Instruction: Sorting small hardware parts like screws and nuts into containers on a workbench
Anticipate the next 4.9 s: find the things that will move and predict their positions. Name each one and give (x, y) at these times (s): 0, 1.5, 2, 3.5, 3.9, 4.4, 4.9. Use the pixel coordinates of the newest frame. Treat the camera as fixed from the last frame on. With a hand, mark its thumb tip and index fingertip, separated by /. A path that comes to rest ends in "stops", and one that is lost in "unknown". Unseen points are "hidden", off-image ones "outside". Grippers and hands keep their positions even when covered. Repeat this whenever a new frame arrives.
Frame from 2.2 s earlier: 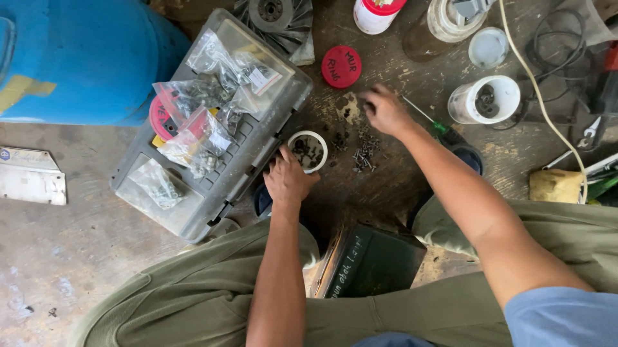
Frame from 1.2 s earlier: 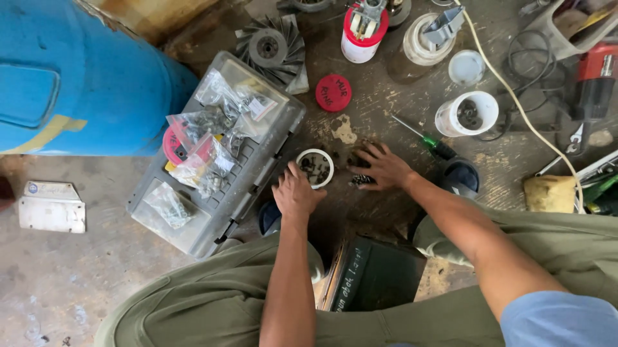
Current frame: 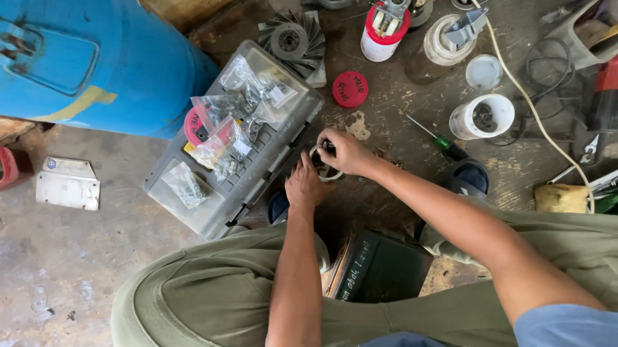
small white plastic jar: (326, 164) (317, 167) (324, 167) (342, 160) (342, 157) (341, 160) (336, 156)
bunch of small dark screws: (380, 154) (380, 154) (378, 175) hidden (389, 161) stops
left hand: (334, 183)/(303, 154) (329, 187)/(296, 166) (337, 190)/(303, 165) (350, 181)/(319, 154) (345, 176)/(321, 151) (348, 180)/(320, 151) (350, 178)/(313, 153)
right hand: (320, 150)/(319, 143) (334, 177)/(333, 150) (374, 153)/(369, 135) (381, 154)/(386, 149) (368, 124)/(365, 124) (338, 147)/(336, 149) (403, 152)/(400, 132)

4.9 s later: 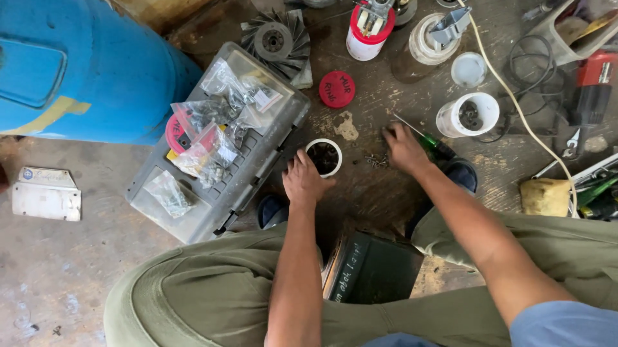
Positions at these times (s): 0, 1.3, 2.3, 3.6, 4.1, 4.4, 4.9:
bunch of small dark screws: (377, 160) (372, 156) (374, 160) (368, 154) (363, 153) (361, 156) (380, 142)
right hand: (389, 151)/(385, 131) (377, 169)/(378, 145) (374, 171)/(375, 147) (369, 160)/(367, 143) (374, 171)/(363, 156) (369, 167)/(362, 149) (377, 147)/(375, 140)

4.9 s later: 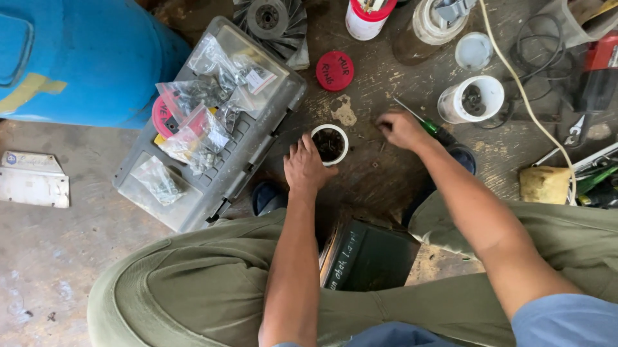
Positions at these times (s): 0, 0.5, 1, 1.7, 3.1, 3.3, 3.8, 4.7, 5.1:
bunch of small dark screws: (382, 126) hidden hidden (357, 99) (370, 102) (373, 107) hidden hidden hidden
left hand: (334, 169)/(306, 141) (336, 168)/(306, 139) (336, 166)/(305, 138) (336, 134)/(325, 116) (362, 107)/(364, 92) (360, 108)/(363, 91) (327, 124)/(324, 118) (312, 146)/(309, 142) (306, 145)/(303, 142)
right hand: (379, 132)/(377, 125) (383, 136)/(384, 129) (402, 151)/(393, 143) (363, 99)/(360, 99) (382, 105)/(381, 109) (383, 101)/(374, 107) (371, 117)/(364, 114) (360, 132)/(360, 122) (358, 137)/(360, 124)

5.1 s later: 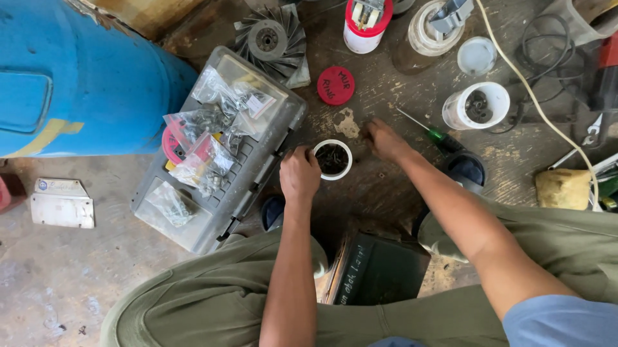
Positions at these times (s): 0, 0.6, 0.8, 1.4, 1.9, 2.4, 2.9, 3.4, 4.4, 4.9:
left hand: (310, 155)/(307, 152) (309, 155)/(307, 152) (309, 155)/(307, 152) (310, 158)/(307, 158) (309, 159)/(307, 159) (313, 163)/(306, 155) (318, 169)/(309, 152) (333, 182)/(306, 147) (209, 152)/(204, 148) (189, 100)/(188, 110)
right hand: (364, 144)/(365, 131) (367, 147)/(362, 135) (364, 152)/(356, 132) (351, 127)/(352, 122) (343, 150)/(339, 147) (374, 171)/(375, 163) (357, 134)/(358, 122) (338, 137)/(344, 137) (242, 122)/(234, 109) outside

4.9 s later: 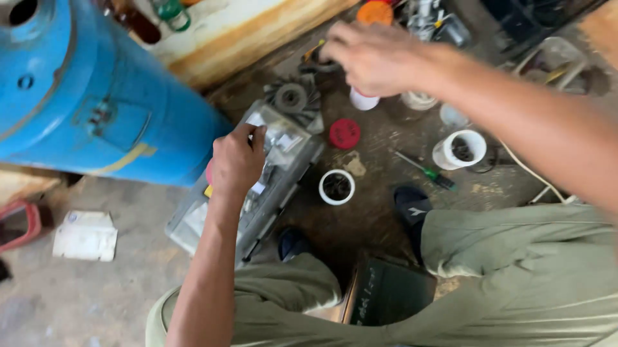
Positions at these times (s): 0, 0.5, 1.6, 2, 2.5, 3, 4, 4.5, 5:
tall white plastic jar: (460, 150) (460, 150) (472, 171) (439, 199) (434, 221) (433, 219) (440, 214) stops
green-handled screwdriver: (425, 171) (425, 171) (435, 172) stops
pile of metal nuts and spacers: (462, 149) (462, 149) (472, 170) (437, 198) (420, 204) (405, 209) stops
left hand: (258, 131)/(254, 139) (369, 189)/(361, 153) (460, 208)/(439, 167) (443, 226)/(431, 199) (395, 186)/(392, 200) (381, 180)/(389, 189) (385, 216)/(383, 207) (389, 217)/(388, 205) (392, 213)/(391, 204)
right hand: (351, 62)/(333, 51) (499, 131)/(516, 92) (480, 201)/(471, 147) (430, 226)/(445, 186) (423, 236)/(431, 208) (426, 232)/(433, 206) (433, 232)/(436, 198) stops

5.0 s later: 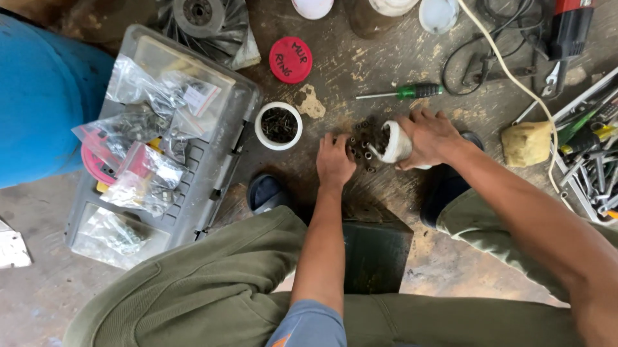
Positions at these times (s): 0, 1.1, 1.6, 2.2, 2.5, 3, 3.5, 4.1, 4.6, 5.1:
tall white plastic jar: (401, 145) (413, 144) (415, 143) (419, 142) (420, 145) (427, 152) (423, 143) stops
pile of metal nuts and spacers: (367, 143) (374, 138) (376, 135) (376, 134) (382, 134) (400, 143) (400, 143) (399, 135) (390, 137) (399, 138)
left hand: (347, 149)/(346, 138) (359, 160)/(348, 146) (362, 146)/(357, 133) (354, 148)/(353, 139) (355, 143)/(353, 136) (348, 145)/(340, 143) (347, 139)/(345, 132) (364, 155)/(362, 136) (348, 135)/(346, 130) (363, 137)/(363, 129)
right hand: (400, 168)/(397, 120) (412, 169)/(408, 120) (415, 167)/(409, 120) (422, 166)/(415, 120) (424, 167)/(418, 123) (424, 173)/(417, 123) (423, 166)/(421, 122) (421, 168)/(420, 122) (421, 167)/(418, 120) (423, 164)/(417, 115)

